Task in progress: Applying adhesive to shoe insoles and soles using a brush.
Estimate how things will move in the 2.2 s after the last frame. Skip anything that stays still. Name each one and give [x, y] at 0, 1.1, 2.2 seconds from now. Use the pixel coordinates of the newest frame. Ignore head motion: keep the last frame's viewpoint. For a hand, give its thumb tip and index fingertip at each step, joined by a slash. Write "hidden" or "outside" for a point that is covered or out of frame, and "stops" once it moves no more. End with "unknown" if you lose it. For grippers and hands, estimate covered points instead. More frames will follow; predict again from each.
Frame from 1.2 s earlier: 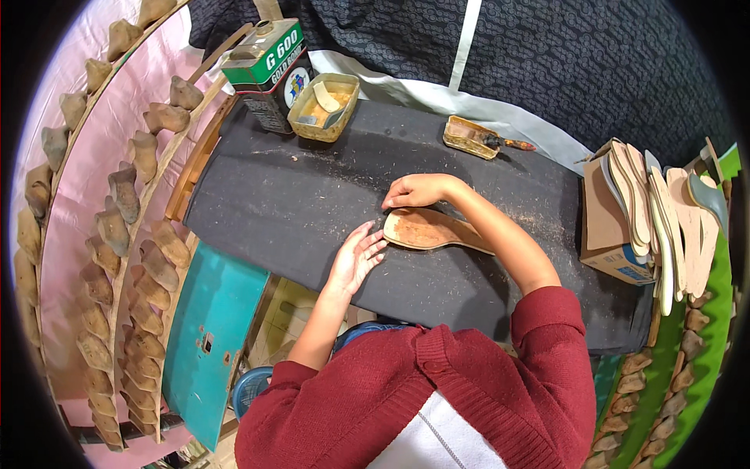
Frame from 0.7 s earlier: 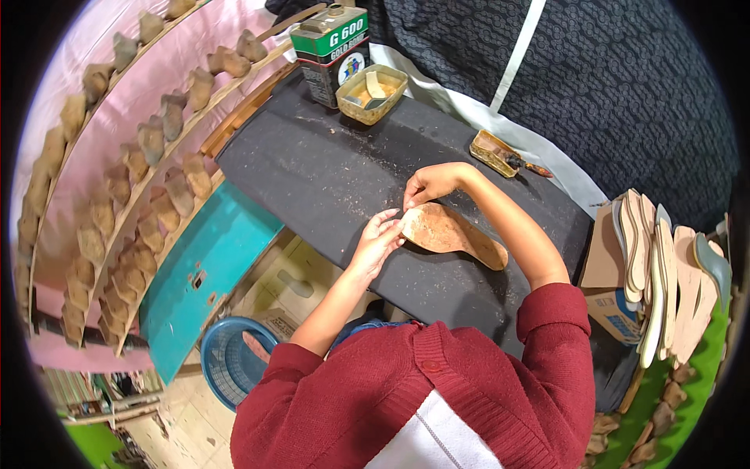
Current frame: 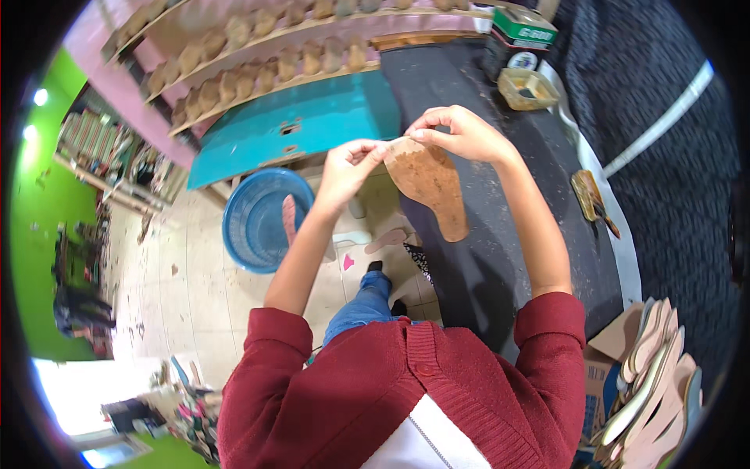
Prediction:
brown glue-coated insole: [431, 183] [275, 221] [284, 212]
left hand: [386, 149]/[389, 147] [259, 191]/[263, 194] [281, 206]/[281, 210]
right hand: [417, 139]/[413, 137] [296, 196]/[294, 198] [302, 239]/[305, 223]

